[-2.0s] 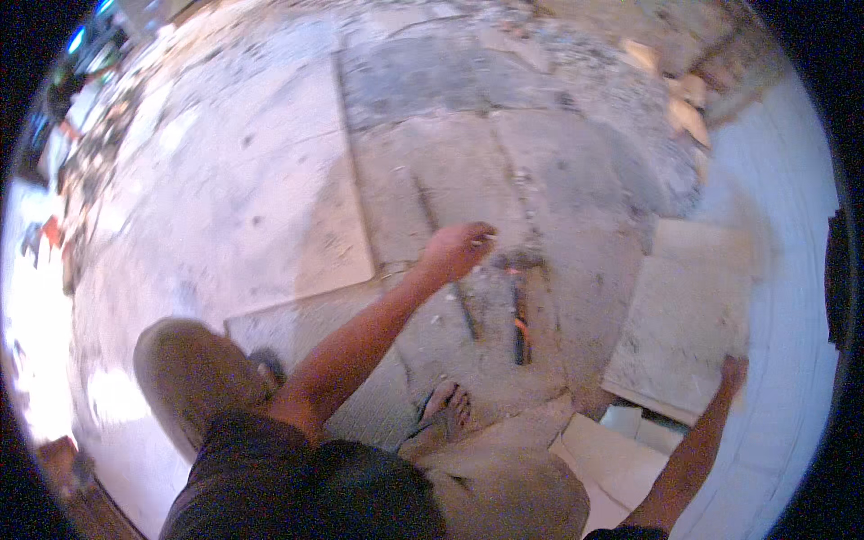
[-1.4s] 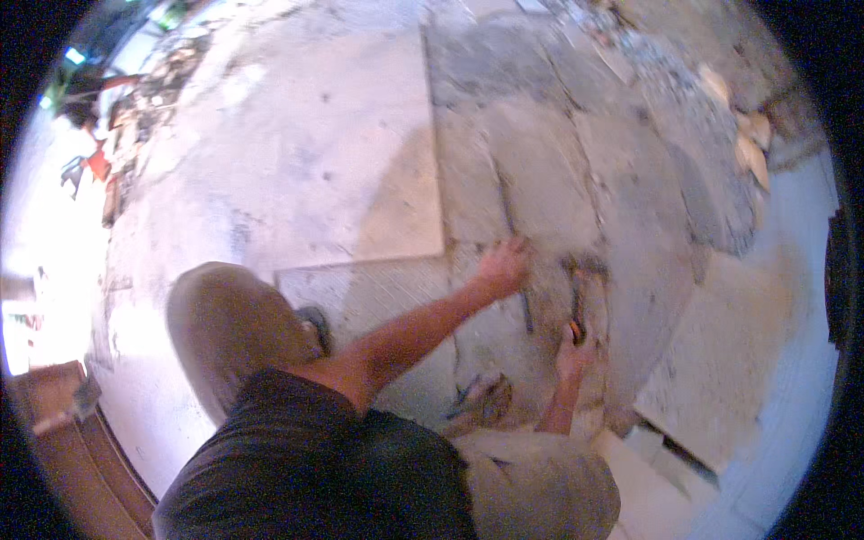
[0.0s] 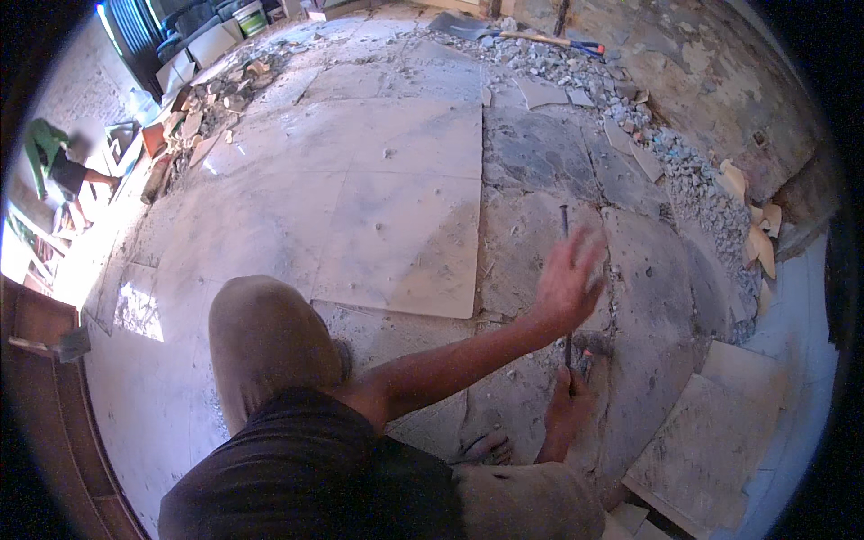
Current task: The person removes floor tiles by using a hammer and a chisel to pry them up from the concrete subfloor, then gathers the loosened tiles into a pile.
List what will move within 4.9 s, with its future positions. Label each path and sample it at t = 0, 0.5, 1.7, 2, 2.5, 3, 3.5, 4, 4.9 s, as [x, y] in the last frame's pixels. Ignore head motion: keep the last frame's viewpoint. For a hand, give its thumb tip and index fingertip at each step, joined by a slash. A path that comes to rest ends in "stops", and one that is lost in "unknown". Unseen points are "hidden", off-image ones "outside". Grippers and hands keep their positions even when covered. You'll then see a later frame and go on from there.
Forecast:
long steel chisel: [567, 286] [554, 316] [550, 329] [559, 318] [564, 320] [558, 319] [547, 320] [546, 324] [558, 215]
small sledgehammer with orange and black handle: [586, 367] [572, 375] [582, 375] [594, 395] [631, 426] [636, 404] [632, 406] [622, 412] [574, 401]
left hand: [600, 284]/[601, 248] [590, 262]/[587, 243] [583, 360]/[575, 349] [595, 345]/[583, 340] [589, 339]/[578, 337] [582, 341]/[569, 334] [569, 345]/[562, 338] [564, 343]/[559, 337] [592, 210]/[567, 218]
right hand: [567, 372]/[565, 373] [527, 353]/[530, 350] [570, 397]/[581, 394] [583, 408]/[580, 414] [610, 440]/[601, 444] [630, 417]/[617, 425] [631, 416]/[620, 424] [608, 416]/[600, 424] [456, 301]/[475, 298]

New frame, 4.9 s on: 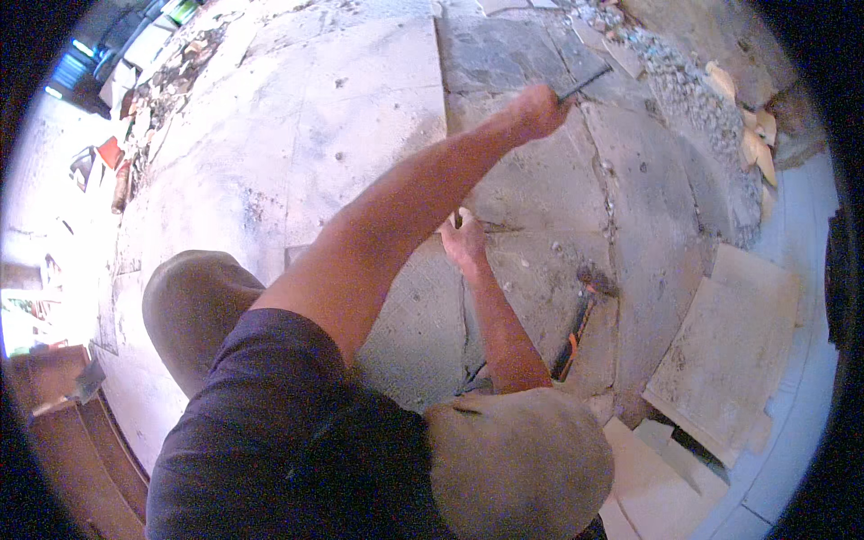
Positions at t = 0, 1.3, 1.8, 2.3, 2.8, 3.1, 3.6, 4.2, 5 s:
long steel chisel: [536, 111] [224, 74] [186, 99] [208, 119] [327, 54] [725, 381] [734, 456] [121, 340] [97, 501]
whole beige square floor tile: [367, 159] [257, 143] [236, 152] [255, 148] [378, 108] [724, 376] [739, 433] [700, 375] [717, 368]
left hand: [575, 105]/[548, 116] [228, 87]/[218, 93] [194, 114]/[186, 116] [221, 126]/[209, 139] [322, 64]/[303, 80] [728, 393]/[708, 376] [742, 466]/[717, 465] [131, 367]/[111, 360] [121, 512]/[120, 523]
right hand: [442, 220]/[463, 216] [263, 104]/[302, 92] outside [567, 373]/[577, 359] [585, 520]/[550, 448] [751, 345]/[707, 353] [726, 437]/[720, 440] [726, 382]/[725, 386] [718, 397]/[721, 388]

